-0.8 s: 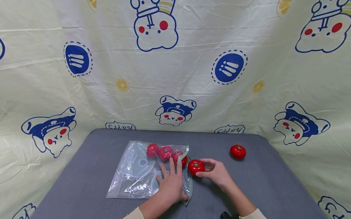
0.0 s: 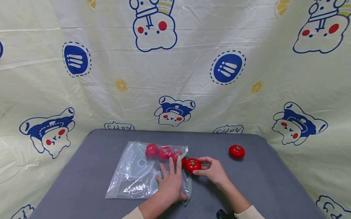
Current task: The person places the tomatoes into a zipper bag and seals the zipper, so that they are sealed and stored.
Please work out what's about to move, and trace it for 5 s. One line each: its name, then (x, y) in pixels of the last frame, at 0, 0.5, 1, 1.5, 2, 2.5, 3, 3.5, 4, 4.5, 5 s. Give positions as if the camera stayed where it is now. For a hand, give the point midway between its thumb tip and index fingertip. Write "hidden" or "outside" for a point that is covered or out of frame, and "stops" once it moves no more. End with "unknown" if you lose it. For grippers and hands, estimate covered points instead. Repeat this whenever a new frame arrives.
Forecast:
red tomato: (192, 166) (189, 165) (185, 163) (182, 161) (179, 160) stops
right hand: (201, 164) (198, 163) (194, 162) (192, 161) (190, 160) (191, 160) (195, 160) (204, 157) (218, 151) (232, 147) (240, 144)

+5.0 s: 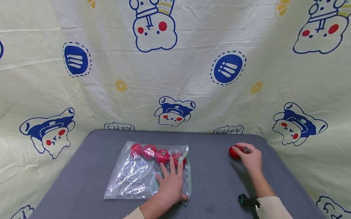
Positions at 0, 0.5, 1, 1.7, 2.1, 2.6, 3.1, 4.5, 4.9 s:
red tomato: (236, 152) (237, 152) (237, 153) (237, 153) (237, 152) (237, 152) (237, 153) (231, 159) (225, 160)
right hand: (240, 145) (240, 146) (241, 148) (242, 148) (242, 148) (242, 149) (242, 150) (236, 155) (230, 157)

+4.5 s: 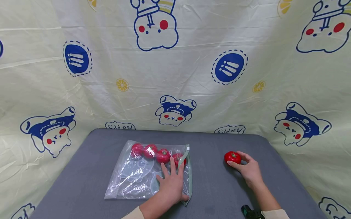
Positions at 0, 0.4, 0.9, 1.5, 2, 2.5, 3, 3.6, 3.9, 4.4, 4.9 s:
red tomato: (233, 159) (227, 160) (218, 163) (210, 165) (205, 166) (201, 167) (197, 168) (193, 167) (193, 166) (190, 165) (187, 164)
right hand: (237, 155) (231, 157) (223, 161) (217, 162) (212, 164) (208, 165) (204, 166) (201, 165) (201, 164) (198, 163) (196, 163)

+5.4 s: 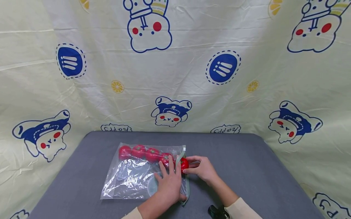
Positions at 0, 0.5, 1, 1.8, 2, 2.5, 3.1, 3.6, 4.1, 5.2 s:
red tomato: (182, 165) (180, 166) (179, 167) hidden hidden hidden hidden hidden hidden (173, 177)
right hand: (190, 164) (189, 165) (189, 166) (188, 168) (188, 168) (190, 168) (194, 170) (197, 177) (195, 188) (191, 196)

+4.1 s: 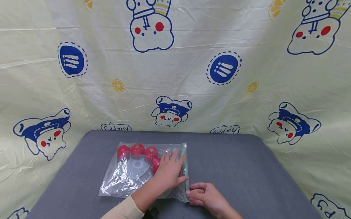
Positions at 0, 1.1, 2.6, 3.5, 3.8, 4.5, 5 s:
clear zipper bag: (146, 171) (147, 172) (148, 173) (156, 173) (158, 173) (163, 168) (167, 168)
red tomato: (158, 165) (158, 165) (158, 165) (151, 177) (154, 175) (161, 171) (165, 170)
red tomato: hidden (173, 176) (173, 176) (169, 172) (169, 167) (172, 162) (174, 159)
red tomato: (151, 154) hidden hidden (155, 157) (157, 157) stops
red tomato: (138, 150) (138, 150) (138, 150) (144, 159) (143, 159) (145, 161) (145, 163)
red tomato: (123, 153) (123, 153) (123, 153) hidden hidden (133, 168) (136, 173)
left hand: (193, 165) (189, 144) (186, 148) (176, 140) (173, 138) (166, 135) (163, 137)
right hand: (195, 188) (191, 195) (192, 197) (207, 183) (211, 173) (212, 154) (211, 143)

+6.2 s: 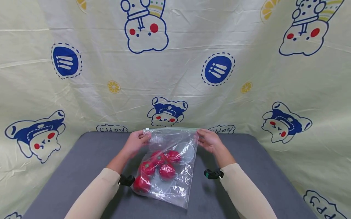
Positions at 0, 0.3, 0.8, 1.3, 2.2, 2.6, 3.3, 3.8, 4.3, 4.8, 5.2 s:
left hand: (158, 135) (156, 132) (151, 130) stops
right hand: (203, 129) (202, 129) (198, 127) (197, 127) (197, 127) (196, 128) (196, 126) (195, 124) (183, 122) (170, 122) (161, 123)

